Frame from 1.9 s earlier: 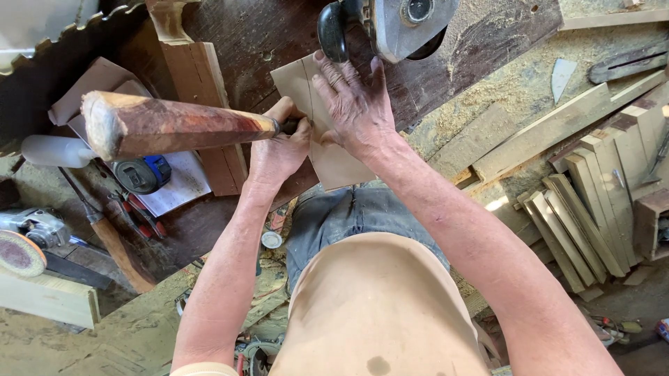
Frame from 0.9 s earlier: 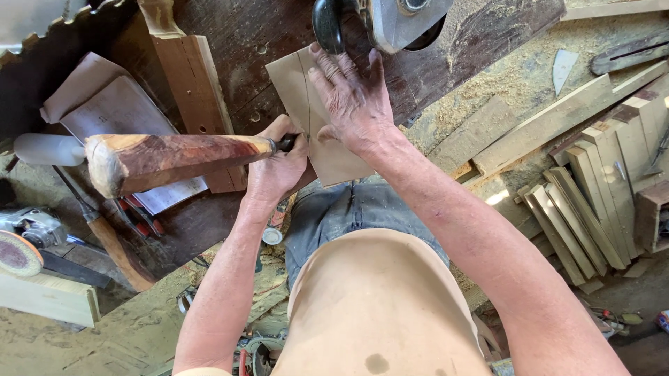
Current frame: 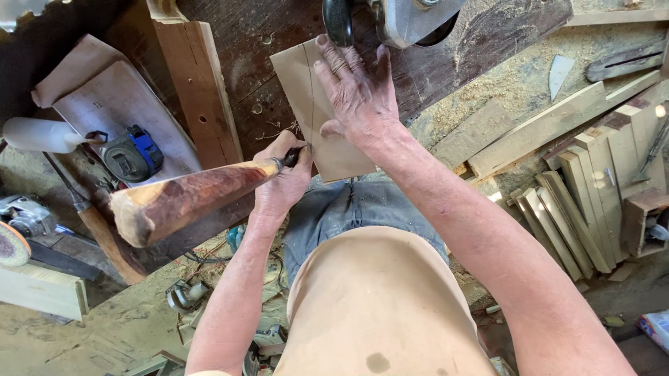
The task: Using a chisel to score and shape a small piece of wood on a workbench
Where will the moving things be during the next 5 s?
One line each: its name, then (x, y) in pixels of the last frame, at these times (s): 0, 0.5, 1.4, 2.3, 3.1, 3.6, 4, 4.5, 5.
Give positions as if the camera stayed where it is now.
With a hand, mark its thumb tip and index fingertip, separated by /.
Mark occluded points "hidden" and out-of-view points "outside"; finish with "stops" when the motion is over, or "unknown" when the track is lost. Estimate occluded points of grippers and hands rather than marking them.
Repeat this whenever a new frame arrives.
large chisel with faceted wooden handle: (211, 188) (224, 209) (140, 94) (167, 92) (157, 65) (162, 63) (173, 76) (186, 101) (197, 128)
left hand: (304, 148)/(302, 155) (302, 158)/(301, 165) (273, 40)/(275, 46) (288, 37)/(288, 37) (293, 56)/(293, 55) (301, 76)/(303, 76) (300, 88)/(295, 96) (305, 106)/(295, 114) (303, 127)/(300, 134)

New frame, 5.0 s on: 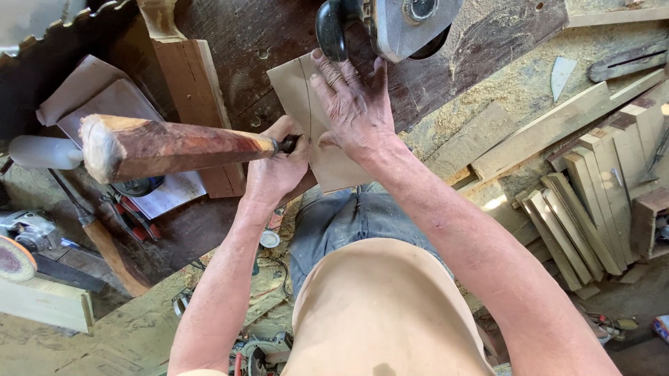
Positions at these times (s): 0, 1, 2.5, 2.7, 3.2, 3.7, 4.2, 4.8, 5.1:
large chisel with faceted wooden handle: (194, 145) (210, 212) (173, 111) (171, 96) (162, 84) (159, 73) (170, 88) (187, 116) (194, 136)
left hand: (300, 141)/(296, 148) (301, 166)/(299, 176) (281, 43)/(281, 44) (279, 49)/(281, 60) (291, 67)/(292, 64) (294, 73)/(294, 70) (298, 92)/(297, 99) (300, 115)/(294, 123) (302, 133)/(298, 141)

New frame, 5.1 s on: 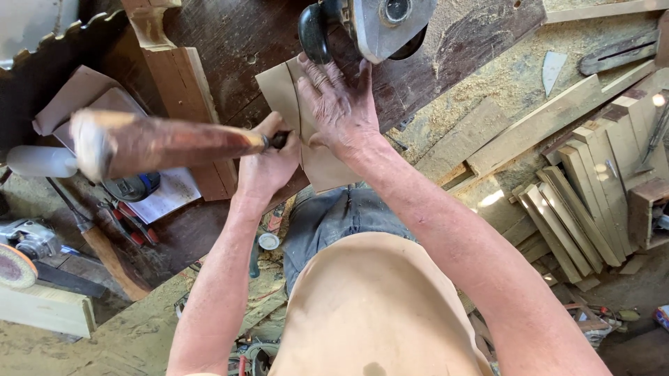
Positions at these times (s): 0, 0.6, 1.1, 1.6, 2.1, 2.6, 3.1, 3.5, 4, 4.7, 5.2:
large chisel with faceted wooden handle: (184, 142) (203, 206) (180, 244) (168, 163) (167, 129) (161, 113) (149, 93) (161, 103) (182, 134) (186, 228) (154, 135)
left hand: (290, 135)/(286, 143) (292, 164)/(288, 172) (279, 170)/(284, 173) (260, 94)/(260, 96) (263, 57)/(264, 56) (262, 56)/(265, 69) (274, 76)/(270, 88) (285, 102)/(285, 114) (290, 135)/(287, 141) (290, 184)/(293, 189) (255, 74)/(257, 72)

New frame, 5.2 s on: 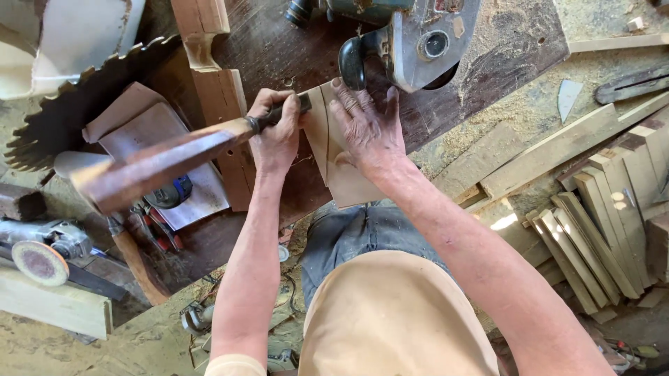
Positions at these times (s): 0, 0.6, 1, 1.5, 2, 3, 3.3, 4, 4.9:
large chisel with faceted wooden handle: (197, 148) (203, 132) (202, 115) (208, 132) (198, 122) (208, 117) (186, 206) (280, 60) (286, 66)
tapered tan wood offcut: hidden hidden hidden hidden hidden (316, 161) (289, 182) stops
left hand: (292, 96)/(293, 94) (307, 79)/(306, 79) (314, 97)/(316, 101) (321, 128)/(320, 129) (308, 83)/(305, 84) (321, 127)/(322, 128) (287, 174)/(289, 173) (276, 123)/(280, 108) (334, 168)/(326, 172)
right hand: (340, 163)/(336, 106) (341, 163)/(335, 105) (339, 163)/(334, 104) (339, 164)/(334, 105) (340, 164)/(335, 106) (338, 165)/(335, 106) (339, 164)/(334, 105) (341, 164)/(324, 110) (341, 162)/(355, 138)

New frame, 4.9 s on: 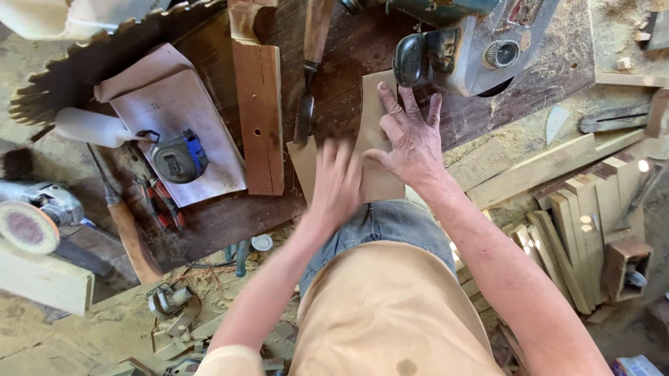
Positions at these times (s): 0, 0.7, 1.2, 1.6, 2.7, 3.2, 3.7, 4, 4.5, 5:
large chisel with faceted wooden handle: (315, 47) (315, 47) (315, 47) (325, 37) (247, 168) (248, 204) (249, 202) (249, 203) (259, 214) (242, 236)
left hand: (367, 162)/(357, 165) (364, 197)/(370, 203) (372, 201)/(375, 216) (315, 99)/(286, 76) (316, 165)/(315, 169) (334, 188)/(335, 181) (331, 186)/(329, 178) (331, 184)/(329, 177) (336, 185)/(334, 181) (328, 205)/(330, 204)
right hand: (368, 156)/(387, 135) (364, 159)/(368, 125) (367, 168)/(367, 128) (360, 186)/(362, 142) (360, 182)/(364, 148) stops

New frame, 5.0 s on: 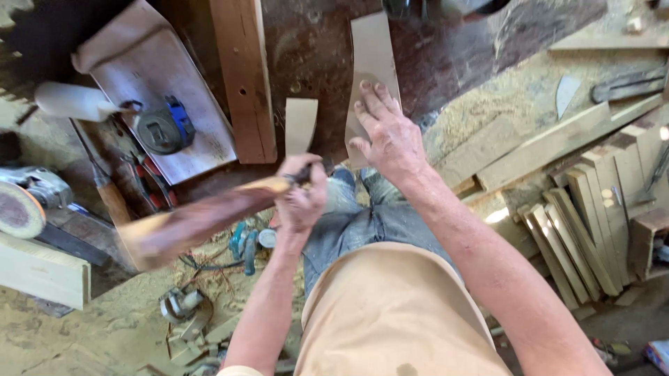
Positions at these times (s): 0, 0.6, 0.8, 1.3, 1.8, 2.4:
large chisel with faceted wooden handle: (230, 207) (226, 144) (257, 203) (181, 85) (298, 3) (294, 17)
left hand: (319, 163)/(321, 162) (321, 139)/(319, 134) (326, 141)/(322, 136) (300, 118)/(304, 107) (307, 68)/(289, 50) (365, 163)/(365, 160)
right hand: (353, 146)/(357, 107) (345, 149)/(358, 107) (349, 150)/(357, 107) (363, 163)/(353, 104) (373, 167)/(340, 116) (368, 168)/(339, 132)

